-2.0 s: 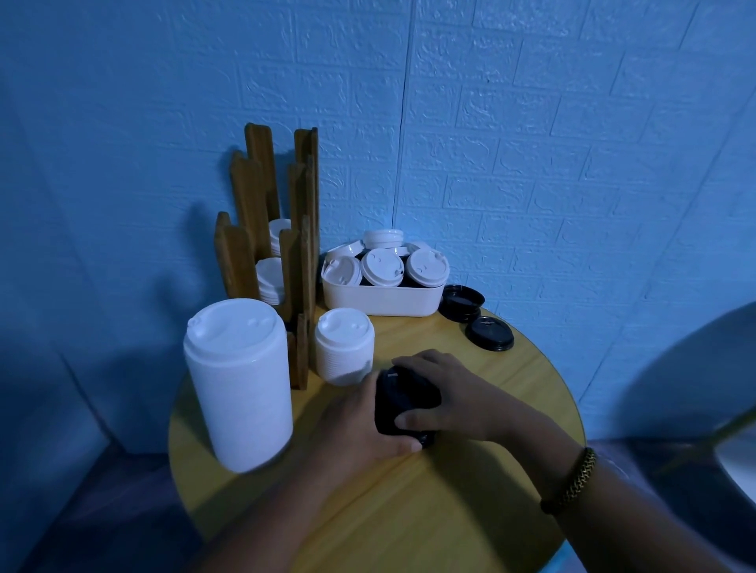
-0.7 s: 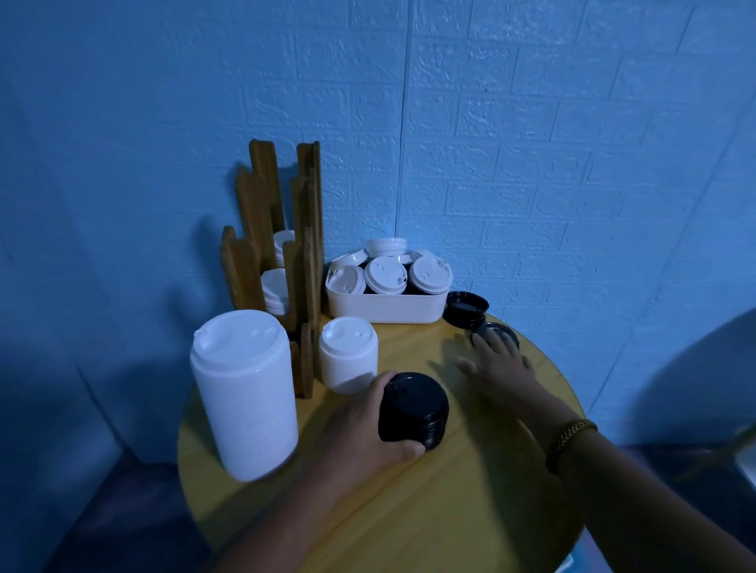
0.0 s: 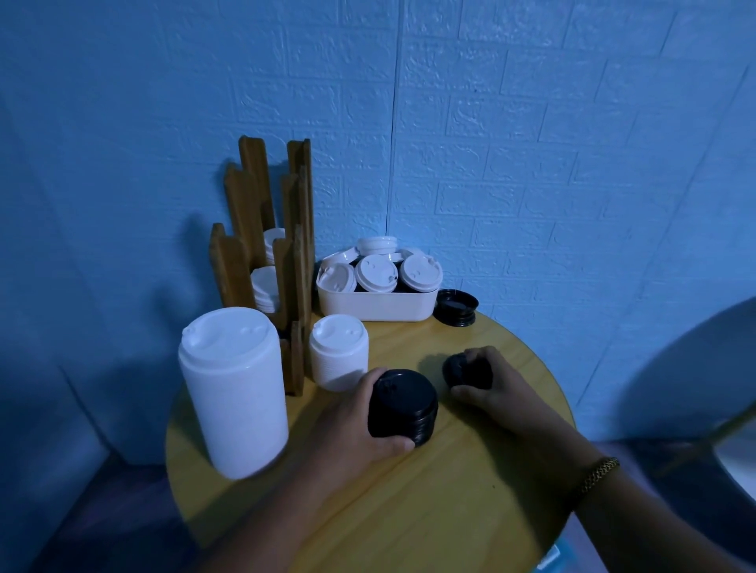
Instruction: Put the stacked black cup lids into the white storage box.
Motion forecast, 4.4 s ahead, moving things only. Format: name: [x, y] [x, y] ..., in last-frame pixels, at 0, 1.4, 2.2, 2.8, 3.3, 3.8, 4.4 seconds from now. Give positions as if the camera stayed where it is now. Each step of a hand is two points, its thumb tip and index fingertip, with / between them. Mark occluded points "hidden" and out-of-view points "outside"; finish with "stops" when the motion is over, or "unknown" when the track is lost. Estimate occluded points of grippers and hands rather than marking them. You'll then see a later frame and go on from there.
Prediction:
black cup lid: [468, 371] [397, 395] [405, 388] [404, 391] [404, 390] [404, 390] hidden
black cup lid: [456, 301] [456, 301] [455, 309] [455, 392] [448, 387] [452, 393] [399, 389]
right hand: [455, 390]/[465, 360] [384, 415]/[376, 370] [451, 333]/[445, 322] [488, 383]/[485, 355] [447, 409]/[460, 356] [444, 418]/[443, 360] [381, 420]/[387, 357]

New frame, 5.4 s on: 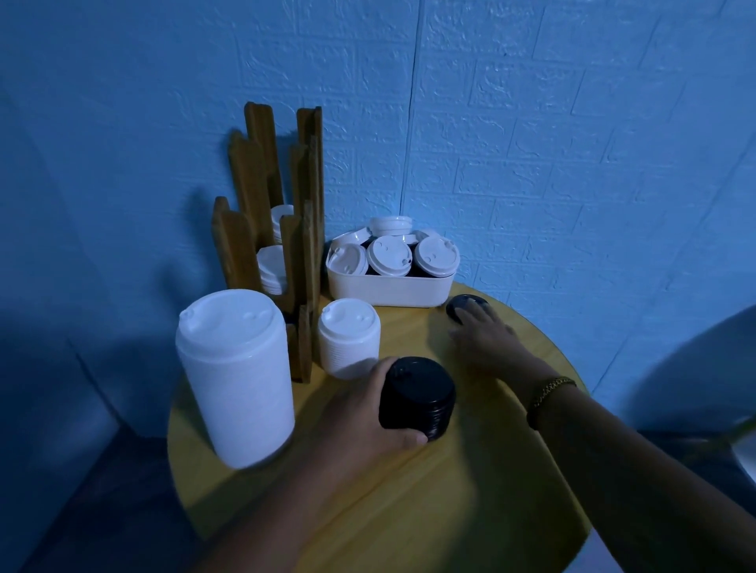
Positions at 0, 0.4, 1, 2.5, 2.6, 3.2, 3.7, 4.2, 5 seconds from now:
stack of black cup lids: [417, 398] [418, 399] [420, 405] [408, 403] [407, 403] [418, 403] [420, 403] [426, 400] [465, 376]
black cup lid: [468, 308] [464, 342] [472, 354] [408, 381] [408, 381] [417, 383] [417, 383] [423, 378] [460, 358]
right hand: [454, 330]/[459, 313] [449, 362]/[463, 348] [462, 371]/[474, 326] [385, 389]/[406, 345] [384, 389]/[405, 345] [406, 415]/[420, 352] [404, 413]/[425, 349] [413, 420]/[439, 349] [445, 395]/[474, 333]

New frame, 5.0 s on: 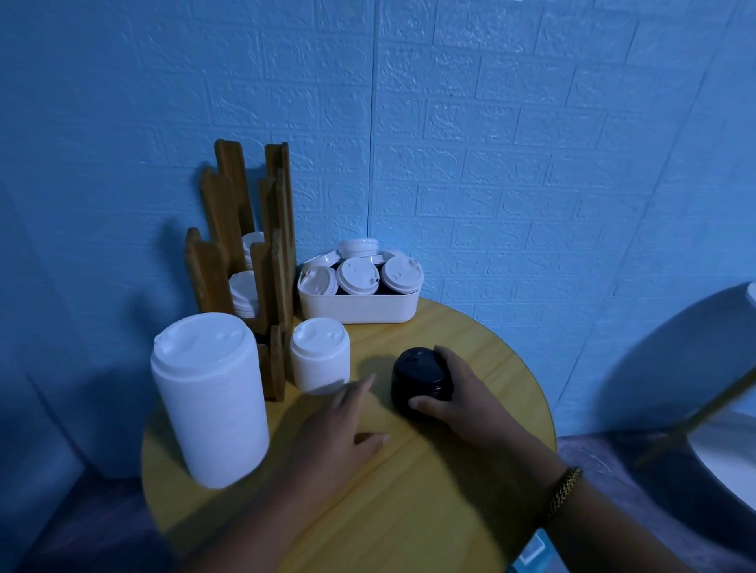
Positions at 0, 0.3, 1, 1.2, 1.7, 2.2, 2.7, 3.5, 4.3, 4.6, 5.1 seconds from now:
stack of black cup lids: [422, 380] [452, 338] [450, 317] stops
black cup lid: [422, 366] [453, 327] hidden hidden hidden [458, 309] stops
short stack of white cup lids: [320, 356] [320, 356] [364, 352] [366, 353] [366, 358] [369, 378] [368, 381] [363, 371] stops
white cup lid: [402, 274] [402, 274] [402, 274] [401, 272] [400, 283] [366, 353] [366, 362] [362, 350] stops
white cup lid: [357, 276] [357, 276] [357, 276] [357, 276] [357, 276] [357, 276] [357, 276] [357, 274] [422, 375] [427, 383] [435, 386]
left hand: [389, 428]/[374, 364] [367, 395]/[370, 359] [390, 375]/[340, 320] [393, 375]/[338, 326] [383, 372]/[345, 330] [398, 390]/[345, 347] [400, 396]/[351, 340] [389, 389]/[344, 341] stops
right hand: [411, 402]/[437, 343] [442, 352]/[467, 316] [401, 287]/[430, 257] [385, 281]/[423, 259] [393, 296]/[414, 271] [349, 362]/[361, 319] [358, 377]/[343, 337] [357, 289]/[369, 262] [396, 363]/[439, 357] [437, 378]/[419, 341] [423, 392]/[418, 353]

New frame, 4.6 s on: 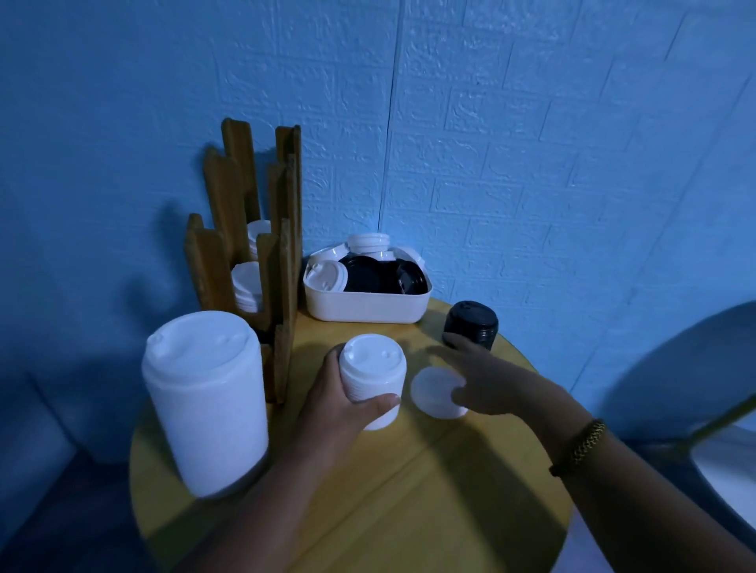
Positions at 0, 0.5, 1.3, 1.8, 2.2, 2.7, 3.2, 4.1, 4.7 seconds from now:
white cup lid: [438, 392] [447, 395] [368, 362] [365, 353] [364, 351] [365, 353] [371, 358] hidden hidden
white cup lid: [325, 278] [325, 278] [325, 278] [325, 275] [332, 268] [427, 366] [441, 351] [378, 367] [378, 353]
right hand: [450, 388]/[431, 346] [434, 403]/[429, 359] [348, 369]/[352, 330] [334, 258]/[334, 279] [333, 262]/[338, 268] [446, 343]/[429, 339] [419, 370]/[429, 338] [368, 387]/[357, 335] [398, 295]/[393, 302]

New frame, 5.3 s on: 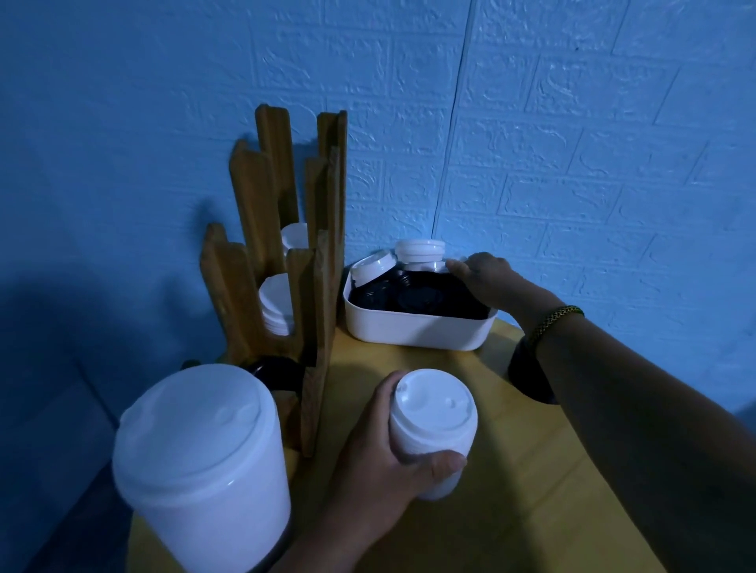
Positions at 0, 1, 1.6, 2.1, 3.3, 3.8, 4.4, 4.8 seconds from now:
short stack of white cup lids: [432, 431] [420, 452] [420, 453] [420, 452] [426, 448] [424, 429] [425, 427] [420, 438]
white cup lid: [433, 403] [423, 422] [423, 423] [423, 424] hidden hidden hidden hidden
white cup lid: [468, 267] [485, 435] [488, 423] [487, 437] [430, 421] [426, 398] [426, 398] [422, 406]
white cup lid: [419, 246] [419, 246] [419, 246] [419, 246] [419, 246] [422, 248] [427, 248] [485, 425]
left hand: [468, 462]/[416, 372] [457, 477]/[408, 384] [456, 481]/[404, 383] [455, 477]/[405, 384] [452, 467]/[407, 386] [460, 466]/[403, 374] [461, 463]/[405, 371] [455, 470]/[399, 376]
right hand: [447, 265]/[462, 281] [491, 442]/[490, 404] [470, 480]/[507, 431] [481, 454]/[476, 411] [413, 452]/[412, 370] [432, 278]/[438, 286] [437, 256]/[439, 241] [519, 409]/[516, 389]

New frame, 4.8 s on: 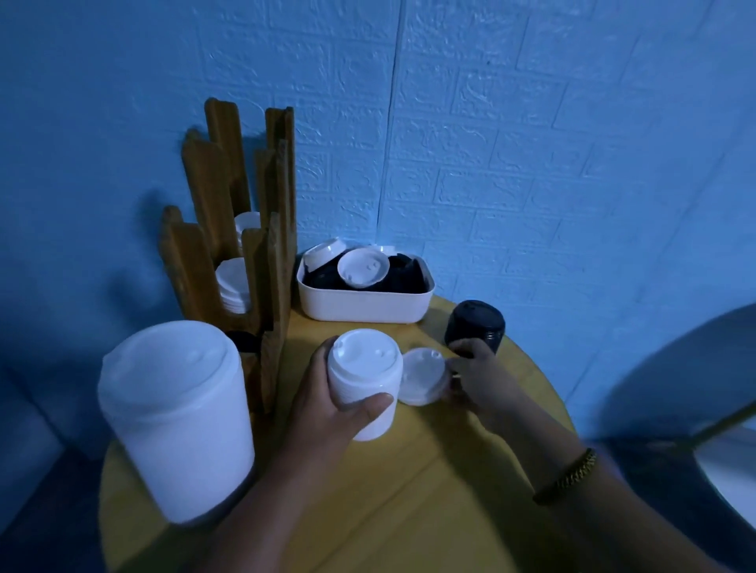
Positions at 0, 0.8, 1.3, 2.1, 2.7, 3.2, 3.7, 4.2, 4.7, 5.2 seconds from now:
white cup lid: [422, 376] [437, 402] [451, 396] [364, 363] [360, 359] [363, 349] [364, 354] [367, 356] hidden hidden
white cup lid: [363, 267] [363, 267] [363, 267] [363, 267] [363, 267] [357, 263] [427, 299] [441, 404] [357, 361] [353, 363]
right hand: [450, 363]/[448, 347] [410, 390]/[433, 344] [427, 408]/[442, 348] [348, 380]/[342, 324] [338, 365]/[341, 327] [401, 277]/[380, 267] [449, 296]/[451, 306] [417, 411]/[430, 399] [352, 375]/[339, 331] [347, 382]/[344, 326]

